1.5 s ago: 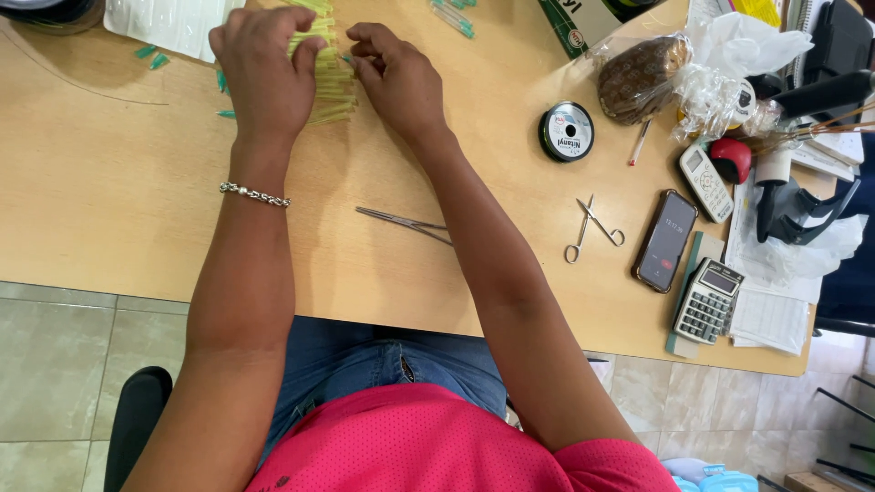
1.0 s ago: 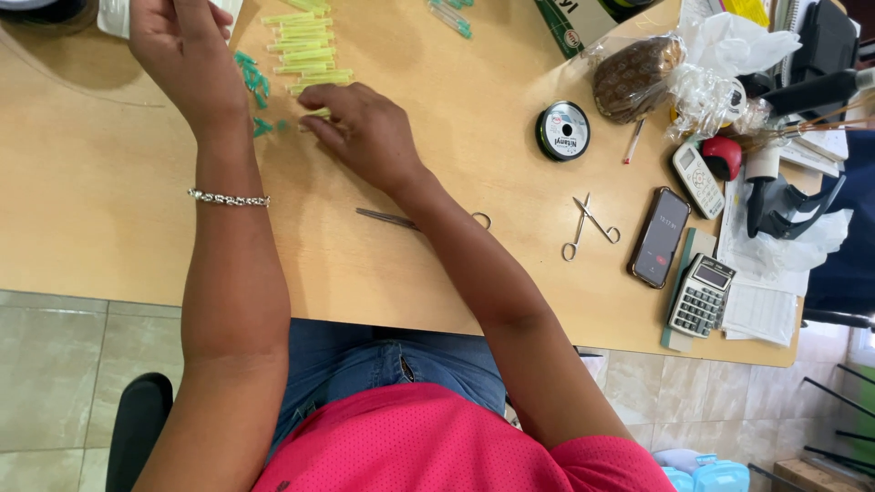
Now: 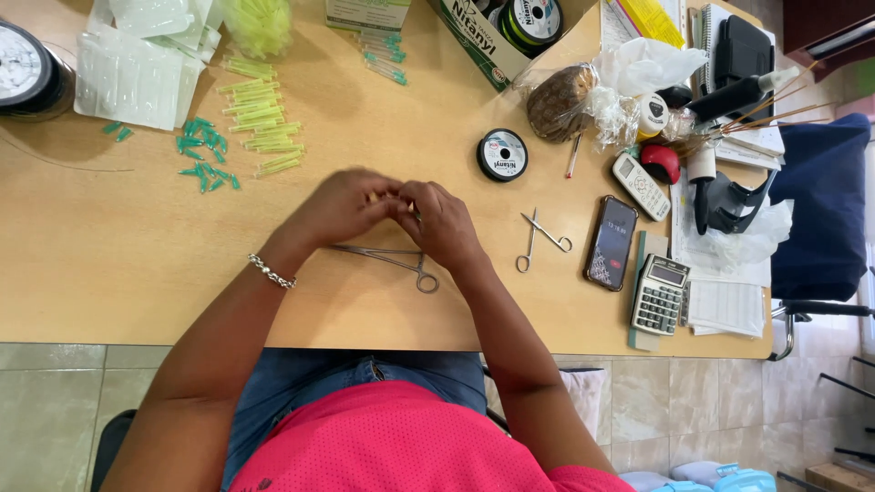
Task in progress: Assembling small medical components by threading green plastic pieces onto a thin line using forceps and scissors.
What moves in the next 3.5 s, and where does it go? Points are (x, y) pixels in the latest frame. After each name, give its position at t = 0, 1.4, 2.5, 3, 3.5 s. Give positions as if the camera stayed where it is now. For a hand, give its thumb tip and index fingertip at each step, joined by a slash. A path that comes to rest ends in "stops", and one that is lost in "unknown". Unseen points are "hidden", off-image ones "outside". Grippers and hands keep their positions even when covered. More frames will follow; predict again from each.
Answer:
black spool of line: (502, 154) (502, 154) (478, 167) (485, 165) (547, 168)
needle with green hub: (409, 208) (379, 207) stops
clear needle cap: (392, 200) hidden (347, 138) stops
left hand: (403, 205)/(412, 190) (354, 189)/(349, 177) (452, 230)/(419, 176) (479, 231)/(458, 164) (321, 186)/(328, 182)
right hand: (396, 206)/(403, 193) (445, 186)/(464, 159) (525, 163)/(481, 133) (518, 162)/(488, 136) (580, 169)/(559, 162)

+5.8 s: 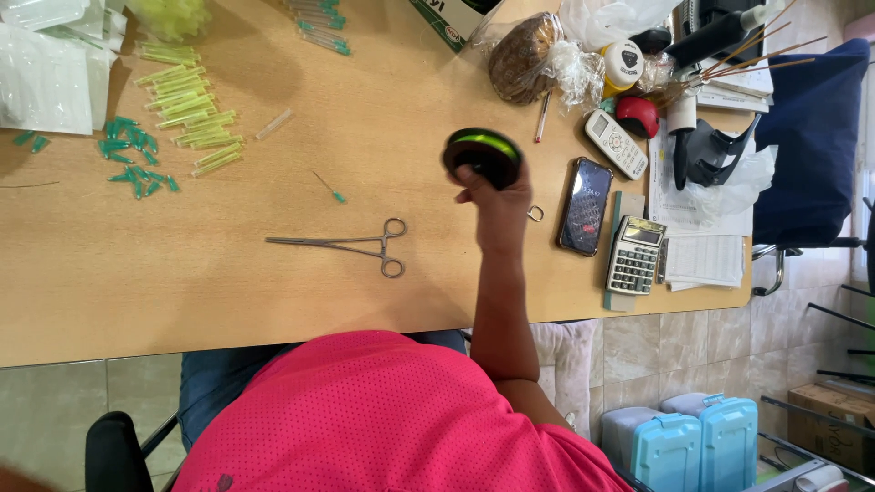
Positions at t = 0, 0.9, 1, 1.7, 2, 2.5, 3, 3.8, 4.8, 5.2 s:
black spool of line: (483, 159) (471, 145) (471, 145) (467, 151) stops
small metal scissors: (533, 213) (533, 213) (533, 213) (511, 213) (509, 213) (453, 193) (486, 205) (444, 211) stops
needle with green hub: (334, 191) (334, 191) (334, 191) (334, 191) (334, 191) (334, 191) hidden hidden (302, 170) (297, 174)
thin yellow-green line: hidden (444, 187) (443, 187) (444, 178) (445, 179) (436, 183) (424, 185) (366, 193) (345, 213) (334, 207)
left hand: (150, 184)/(66, 112) (432, 182)/(433, 184) (431, 182)/(432, 185) (428, 183)/(432, 184) (428, 184)/(431, 186) (427, 186)/(430, 186) (410, 183)/(412, 177) (355, 194)/(355, 191) (279, 159)/(284, 154) (273, 167)/(278, 145)
right hand: (458, 169)/(485, 155) (461, 150)/(497, 153) (462, 144)/(503, 152) (513, 243)/(520, 226) (509, 239)/(512, 230) (446, 211)/(445, 226) (486, 238)/(499, 228) (468, 212)/(469, 213) (349, 217)/(359, 215) (341, 212)/(348, 213)

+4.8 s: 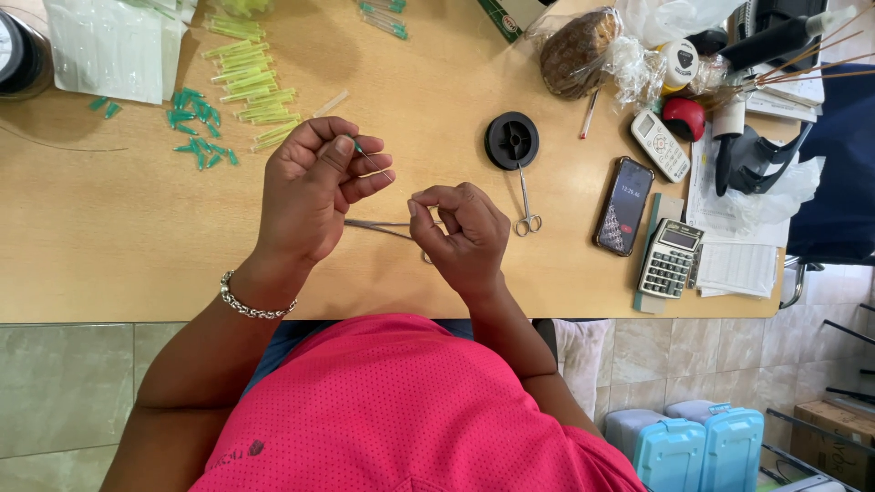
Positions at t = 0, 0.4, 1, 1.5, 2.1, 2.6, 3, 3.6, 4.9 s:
needle with green hub: (360, 150) (357, 154) (355, 153) (353, 152) (354, 155) (344, 151) (354, 160) (360, 163) (369, 177)
thin yellow-green line: (407, 195) (399, 189) (398, 189) (397, 189) (391, 175) (398, 189) (389, 196) (394, 203) (389, 165)
left hand: (346, 138)/(350, 133) (343, 145)/(347, 124) (343, 148)/(348, 122) (342, 147)/(347, 121) (344, 149)/(347, 124) (334, 149)/(331, 117) (347, 156)/(336, 119) (354, 162)/(335, 119) (367, 174)/(354, 135)
right hand: (411, 200)/(421, 199) (404, 194)/(413, 195) (405, 191)/(412, 193) (405, 193)/(411, 193) (396, 190)/(400, 179) (406, 209)/(417, 194) (394, 201)/(412, 192) (406, 210)/(425, 199) (401, 168)/(395, 158)

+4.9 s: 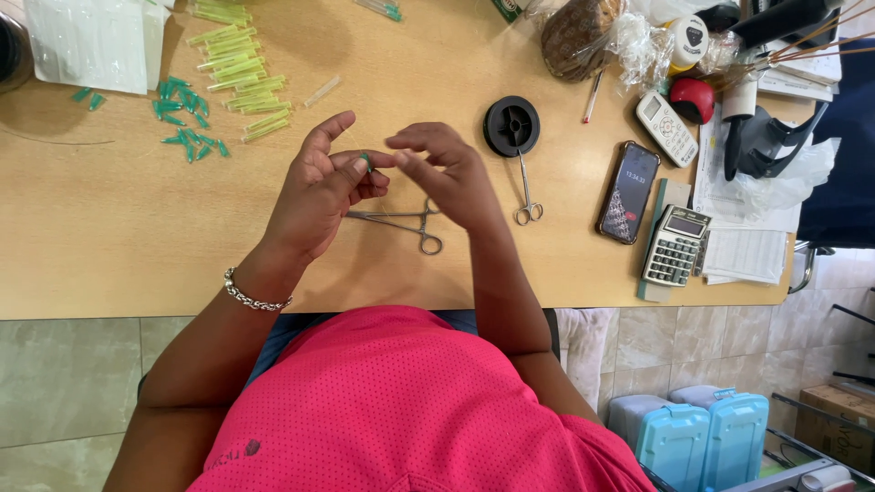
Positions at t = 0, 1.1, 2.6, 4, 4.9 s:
thin yellow-green line: (387, 150) (445, 115) (413, 111) (376, 133) (384, 116)
left hand: (364, 160)/(351, 119) (366, 159)/(367, 120) (370, 165)/(345, 106) (377, 174)/(368, 151) (379, 175)/(376, 161)
right hand: (400, 154)/(394, 142) (506, 77)/(503, 83) (434, 82)/(437, 92) (373, 159)/(372, 145) (393, 113)/(399, 123)

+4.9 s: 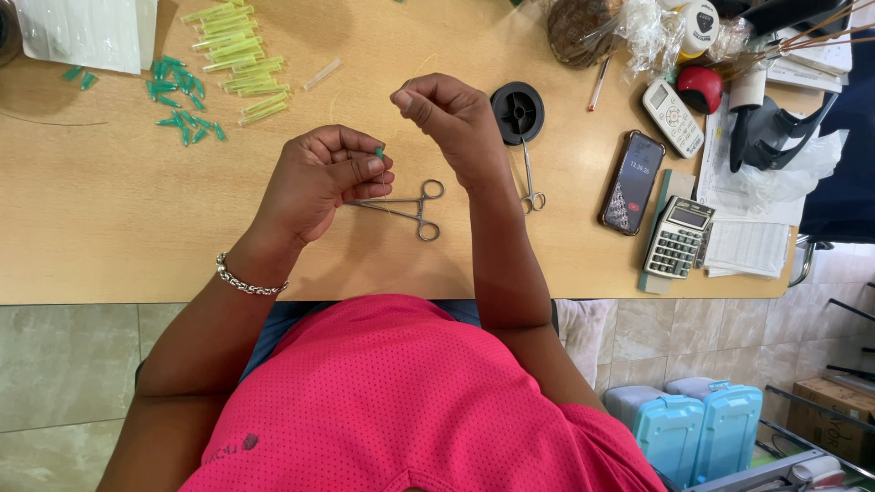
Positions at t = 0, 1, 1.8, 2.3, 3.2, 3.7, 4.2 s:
long metal forceps: (387, 206) (387, 206) (387, 206) (389, 214) (355, 190) (357, 184) (360, 185)
needle with green hub: (379, 153) (382, 158) (337, 127) (316, 109) (320, 106) stops
thin yellow-green line: (387, 101) (398, 86) hidden hidden hidden hidden hidden
left hand: (381, 163)/(378, 149) (383, 171)/(380, 155) (339, 128)/(330, 115) (313, 110)/(303, 103) (316, 108)/(306, 105) (325, 109)/(311, 100) (324, 110)/(326, 105)
right hand: (396, 99)/(402, 109) (402, 84)/(411, 100) (429, 232)/(422, 189) (440, 239)/(433, 213) (352, 287)/(349, 241) (347, 262)/(360, 236) (352, 261)/(365, 238)

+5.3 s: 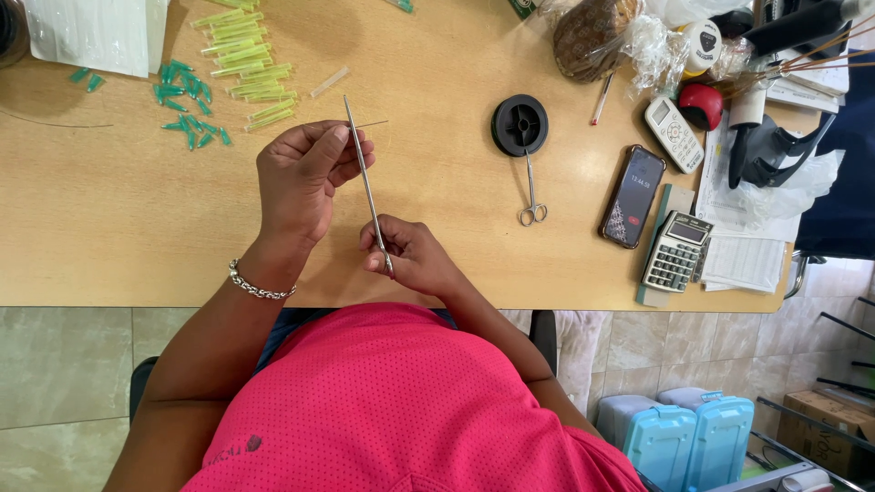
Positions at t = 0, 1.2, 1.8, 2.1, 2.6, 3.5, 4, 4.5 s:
long metal forceps: (368, 187) (377, 190) (370, 182) (373, 184) (405, 200) (378, 235) stops
needle with green hub: (353, 128) (356, 135) (356, 129) (357, 130) (318, 97) (400, 176) (401, 178) hidden
left hand: (346, 130)/(349, 129) (345, 137)/(350, 140) (347, 133)/(340, 137) (352, 133)/(350, 133) (315, 103)/(317, 102) (391, 173)/(389, 187) (392, 175)/(389, 189) (44, 105)/(47, 109)
right hand: (361, 262)/(365, 246) (412, 272)/(371, 272) (356, 251)/(379, 229) (370, 265)/(377, 244) (403, 271)/(415, 229) (407, 187)/(415, 169) (438, 169)/(435, 175) (660, 148)/(661, 149)

